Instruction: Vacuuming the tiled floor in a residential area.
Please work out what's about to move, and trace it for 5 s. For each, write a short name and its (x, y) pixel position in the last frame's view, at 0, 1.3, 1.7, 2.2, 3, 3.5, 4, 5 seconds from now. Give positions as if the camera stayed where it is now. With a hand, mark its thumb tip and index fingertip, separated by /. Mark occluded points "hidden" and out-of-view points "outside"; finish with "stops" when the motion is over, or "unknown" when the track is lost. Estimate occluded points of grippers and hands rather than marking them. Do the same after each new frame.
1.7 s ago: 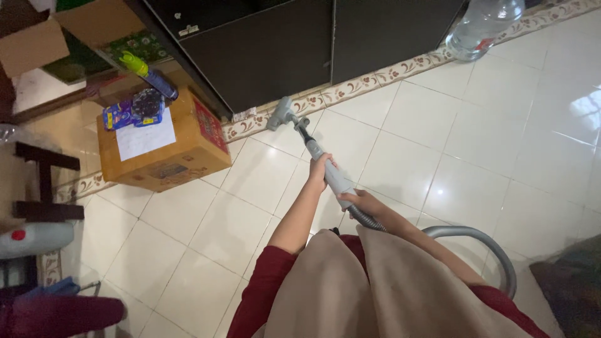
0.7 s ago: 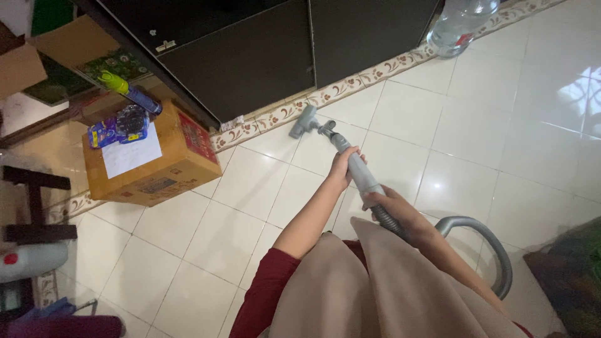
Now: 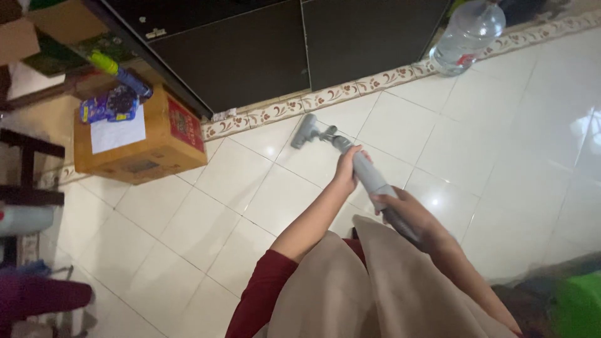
grey vacuum cleaner wand with floor nozzle: (349, 151) (313, 173) (266, 173) (247, 176) (269, 162) (268, 159) (317, 160) (311, 171)
left hand: (359, 146)/(361, 151) (323, 165)/(305, 170) (277, 167)/(271, 167) (262, 174)/(256, 175) (285, 163)/(288, 165) (283, 164)/(280, 162) (331, 159)/(332, 161) (324, 172)/(325, 174)
right hand: (375, 196)/(376, 196) (352, 212)/(343, 207) (296, 211)/(296, 204) (280, 210)/(283, 209) (283, 205)/(290, 205) (281, 199)/(287, 199) (341, 196)/(343, 199) (334, 211)/(333, 213)

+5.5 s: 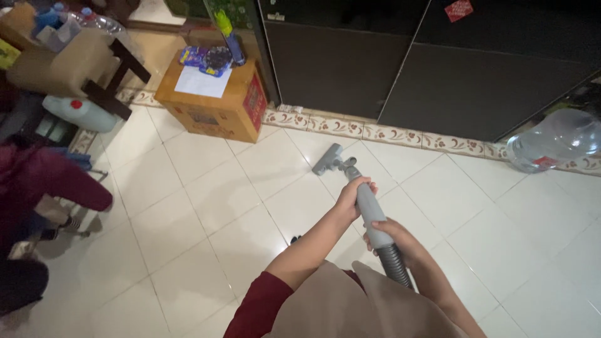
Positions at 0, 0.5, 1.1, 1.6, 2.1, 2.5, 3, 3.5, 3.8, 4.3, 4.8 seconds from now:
grey vacuum cleaner wand with floor nozzle: (356, 179) (320, 152) (307, 146) (287, 147) (283, 151) (285, 151) (293, 168) (336, 180) (369, 186) (363, 196) (388, 188)
left hand: (367, 177)/(368, 181) (332, 158)/(331, 161) (323, 149)/(322, 153) (303, 148)/(303, 152) (296, 155)/(286, 155) (301, 152)/(296, 155) (307, 173)/(306, 175) (352, 183)/(352, 187) (382, 187)/(382, 191) (375, 200)/(374, 203) (396, 184)/(398, 192)
right hand: (376, 221)/(368, 225) (323, 189)/(321, 197) (308, 196)/(317, 184) (290, 193)/(297, 179) (290, 197)/(296, 187) (297, 196)/(299, 183) (310, 222)/(314, 208) (361, 236)/(362, 222) (388, 250)/(393, 227) (380, 258)/(383, 240) (398, 245)/(406, 230)

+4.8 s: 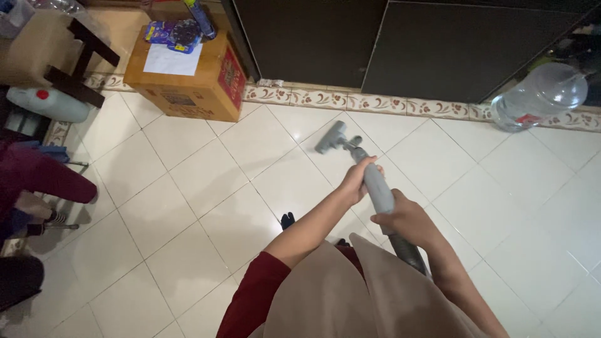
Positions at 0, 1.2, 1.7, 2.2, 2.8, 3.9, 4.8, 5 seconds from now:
grey vacuum cleaner wand with floor nozzle: (363, 161) (300, 142) (259, 144) (251, 128) (245, 132) (274, 131) (339, 154) (344, 155)
left hand: (373, 156)/(376, 164) (310, 137)/(311, 142) (271, 144)/(272, 147) (268, 123)/(269, 127) (261, 133)/(263, 136) (290, 137)/(278, 133) (357, 153)/(336, 147) (357, 152)/(339, 143)
right hand: (374, 218)/(382, 202) (318, 189)/(316, 173) (271, 188)/(276, 189) (264, 170)/(272, 159) (258, 176)/(263, 170) (280, 175)/(286, 168) (360, 201)/(360, 195) (357, 202)/(360, 193)

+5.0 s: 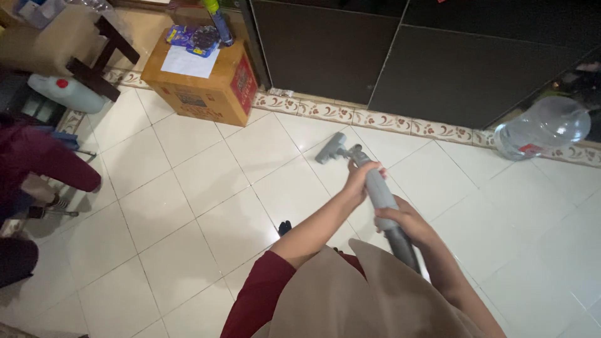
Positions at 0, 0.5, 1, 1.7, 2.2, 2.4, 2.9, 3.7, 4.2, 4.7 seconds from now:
grey vacuum cleaner wand with floor nozzle: (365, 166) (341, 176) (376, 169) (353, 174) (382, 172) (374, 170) (342, 179) (306, 169) (280, 145) (276, 148)
left hand: (378, 164)/(359, 155) (351, 179)/(334, 170) (391, 171)/(380, 165) (366, 183)/(352, 173) (393, 168)/(387, 168) (386, 170)/(382, 169) (355, 182)/(351, 180) (320, 173)/(306, 169) (293, 140)/(290, 145) (288, 151)/(280, 148)
right hand: (378, 212)/(379, 204) (350, 225)/(351, 217) (394, 215)/(390, 213) (364, 221)/(367, 219) (396, 213)/(392, 211) (384, 212)/(383, 208) (354, 225)/(357, 223) (315, 211)/(319, 215) (294, 181)/(292, 178) (280, 183)/(283, 190)

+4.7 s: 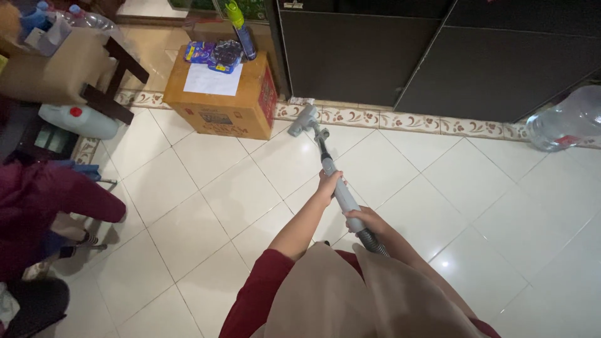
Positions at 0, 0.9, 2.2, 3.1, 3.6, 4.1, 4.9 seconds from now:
grey vacuum cleaner wand with floor nozzle: (331, 170) (337, 168) (409, 173) (501, 186) (462, 194) (462, 193) (429, 177)
left hand: (342, 172)/(329, 167) (352, 174)/(336, 166) (418, 183)/(410, 174) (514, 189)/(494, 180) (475, 201)/(465, 198) (471, 191)/(460, 190) (438, 177)/(426, 176)
right hand: (346, 212)/(345, 216) (355, 208)/(355, 215) (418, 216)/(408, 220) (542, 230)/(515, 238) (487, 239)/(473, 247) (505, 234)/(485, 244) (463, 223)/(448, 223)

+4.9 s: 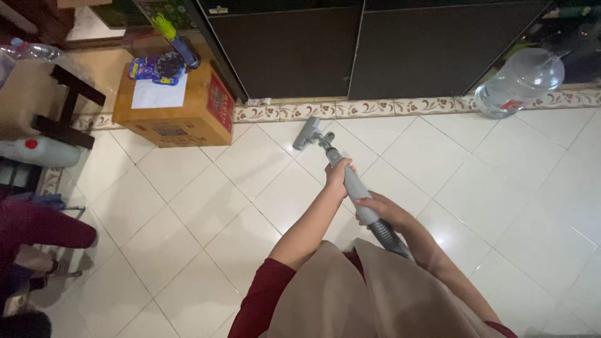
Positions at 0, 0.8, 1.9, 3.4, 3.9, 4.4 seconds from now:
grey vacuum cleaner wand with floor nozzle: (337, 161) (286, 161) (255, 163) (370, 173) (353, 166) (345, 169)
left hand: (350, 159)/(343, 159) (300, 163)/(294, 161) (272, 159)/(268, 161) (382, 170)/(383, 172) (366, 167)/(354, 164) (359, 172)/(347, 167)
right hand: (359, 199)/(355, 201) (294, 197)/(297, 204) (271, 213)/(271, 204) (398, 229)/(393, 218) (371, 217)/(370, 210) (363, 222)/(366, 214)

